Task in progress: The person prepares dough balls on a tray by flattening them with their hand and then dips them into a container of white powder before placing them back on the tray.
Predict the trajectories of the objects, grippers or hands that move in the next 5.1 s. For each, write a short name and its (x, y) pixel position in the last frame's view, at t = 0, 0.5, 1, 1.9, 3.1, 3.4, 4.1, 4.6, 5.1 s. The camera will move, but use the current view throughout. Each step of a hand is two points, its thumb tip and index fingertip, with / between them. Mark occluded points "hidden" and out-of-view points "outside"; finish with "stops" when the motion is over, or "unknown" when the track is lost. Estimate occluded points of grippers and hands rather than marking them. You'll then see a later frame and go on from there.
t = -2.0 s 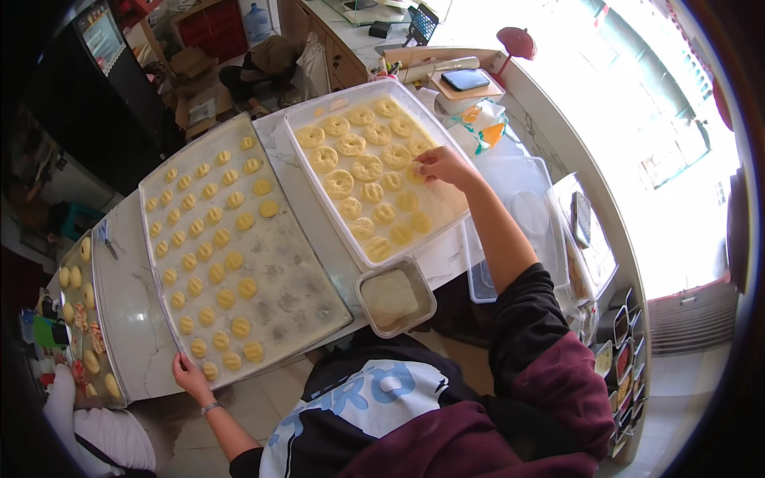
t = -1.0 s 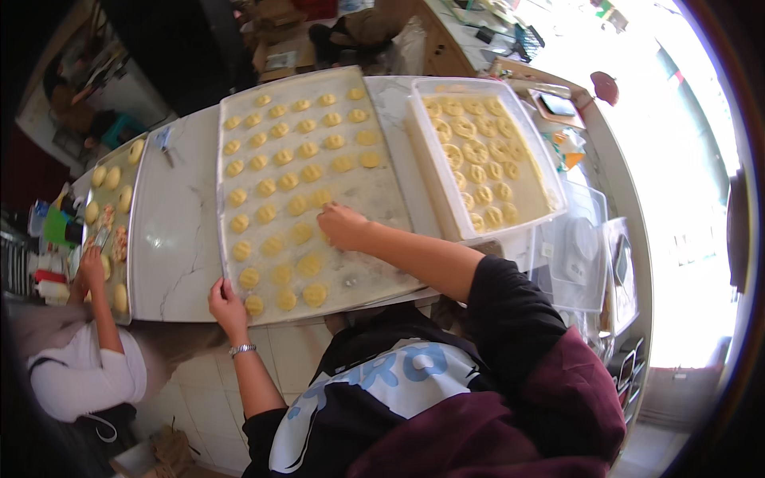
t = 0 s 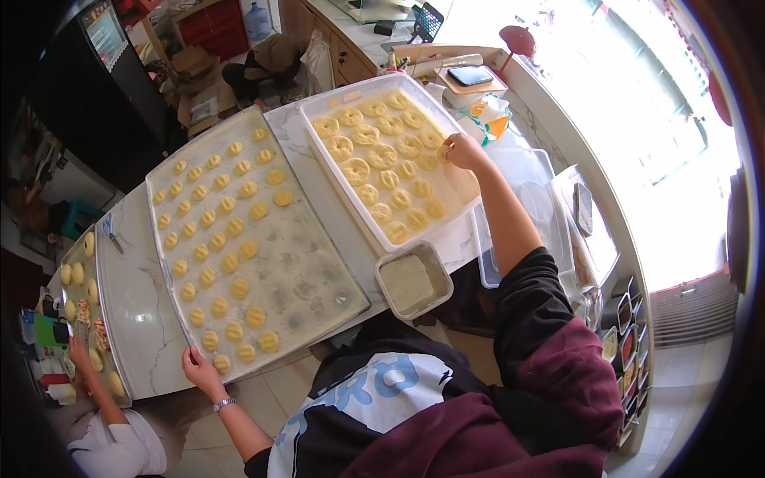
grooved yellow dough piece: (255, 317) (255, 317) (253, 314) (430, 164) (440, 181) stops
grooved yellow dough piece: (269, 342) (269, 342) (269, 342) (269, 342) (270, 342) (270, 344) (454, 194) stops
right hand: (448, 153)/(446, 144) (364, 154)/(352, 142) (269, 335)/(258, 330) (426, 171)/(428, 167) (282, 349)/(271, 337) (278, 347)/(270, 341) (454, 193)/(451, 188) (462, 176)/(459, 167) (268, 320)/(253, 312)

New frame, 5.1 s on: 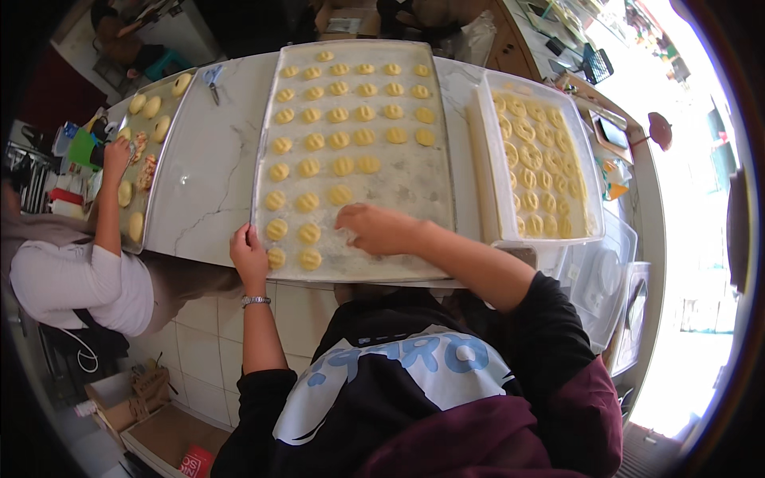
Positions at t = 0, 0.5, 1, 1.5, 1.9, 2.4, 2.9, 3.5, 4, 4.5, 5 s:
grooved yellow dough piece: (310, 233) (315, 226) (577, 197) (572, 206) (570, 206) (566, 207) stops
grooved yellow dough piece: (311, 258) (311, 258) (311, 258) (311, 258) (311, 258) (308, 261) (444, 243) (579, 222) (570, 229) stops
left hand: (252, 227)/(249, 224) (253, 229)/(250, 224) (244, 230)/(240, 226) (239, 230)/(235, 226) (241, 235)/(237, 231) (256, 229)/(253, 225) (248, 230)/(244, 226) (236, 229)/(232, 225) (228, 230)/(223, 228) stops
right hand: (353, 240)/(342, 226) (318, 246)/(315, 236) (572, 201)/(571, 189) (583, 209)/(578, 194) (512, 167)/(508, 154) (322, 266)/(312, 258) (310, 267)/(303, 256) (579, 222)/(575, 213) (579, 230)/(566, 223) stops

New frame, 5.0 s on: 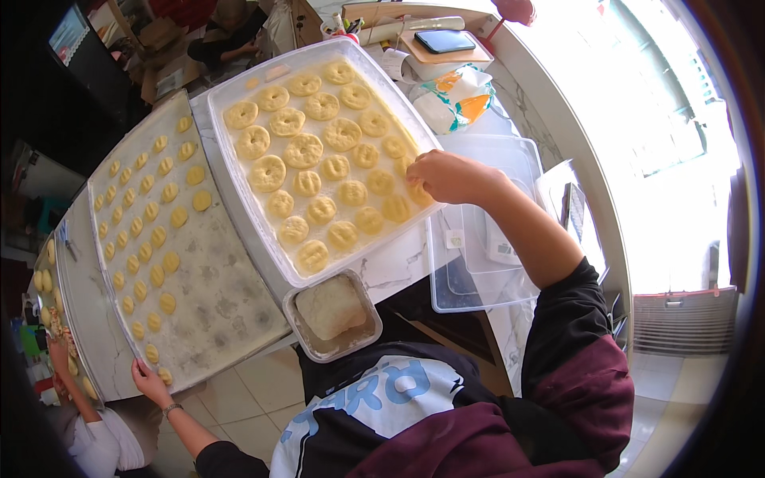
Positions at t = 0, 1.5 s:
right hand: (431, 185)/(414, 185) (423, 161)/(405, 160)

